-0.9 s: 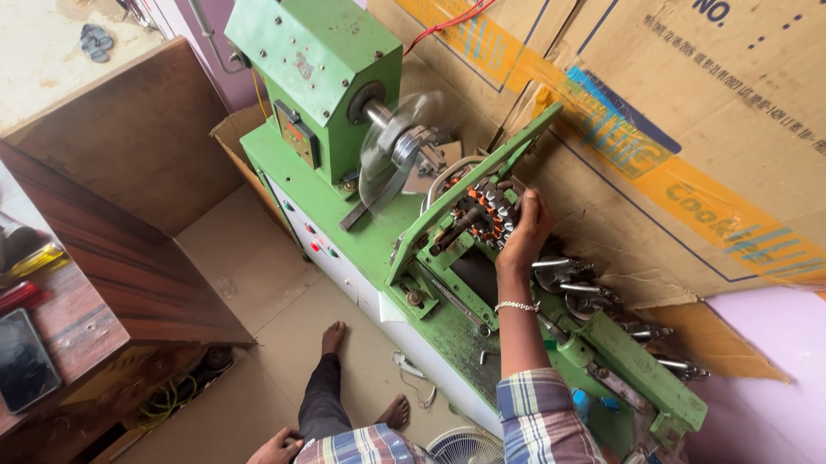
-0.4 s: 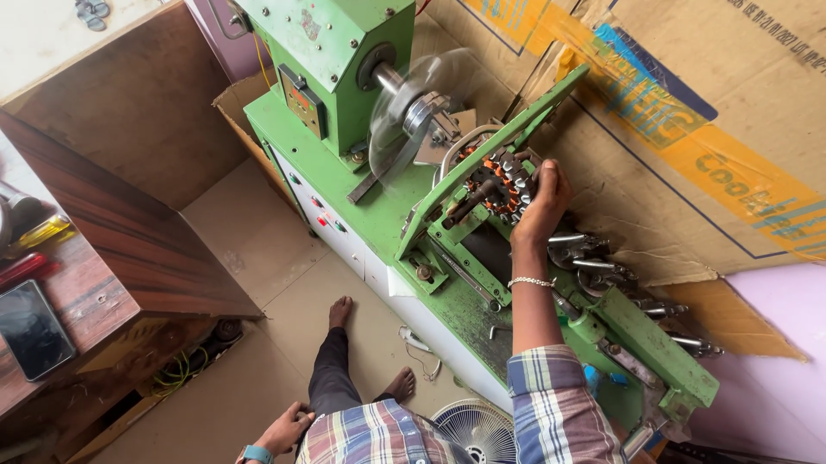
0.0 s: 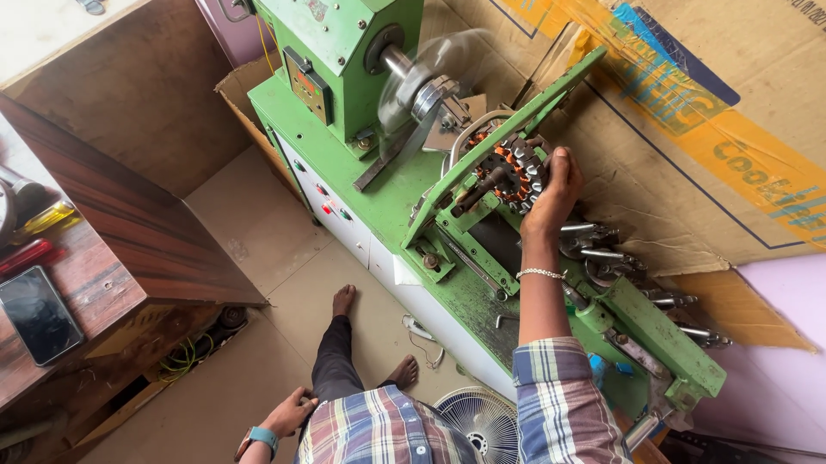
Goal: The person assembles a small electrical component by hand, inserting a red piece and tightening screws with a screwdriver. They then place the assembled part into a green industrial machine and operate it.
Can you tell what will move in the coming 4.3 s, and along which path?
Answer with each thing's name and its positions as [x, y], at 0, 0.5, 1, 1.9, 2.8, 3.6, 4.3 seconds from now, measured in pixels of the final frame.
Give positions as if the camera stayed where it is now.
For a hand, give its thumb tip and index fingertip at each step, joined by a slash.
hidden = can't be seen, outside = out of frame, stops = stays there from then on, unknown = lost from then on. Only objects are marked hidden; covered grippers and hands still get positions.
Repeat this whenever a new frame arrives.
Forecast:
copper-wound motor stator: [512, 171] [513, 168] [508, 168] [502, 161] [515, 155] [489, 166] [477, 137]
left hand: [324, 394]/[318, 394] [320, 390]/[318, 387] [316, 388]/[315, 386] [315, 387]/[313, 385] [323, 378]/[323, 375] [273, 339]/[269, 337] [390, 120]/[395, 114]
right hand: [564, 150]/[552, 171] [568, 149]/[555, 153] [564, 145]/[546, 161] [555, 142]/[538, 144] [561, 137]/[540, 140] [567, 174]/[565, 170] [688, 436]/[675, 433]

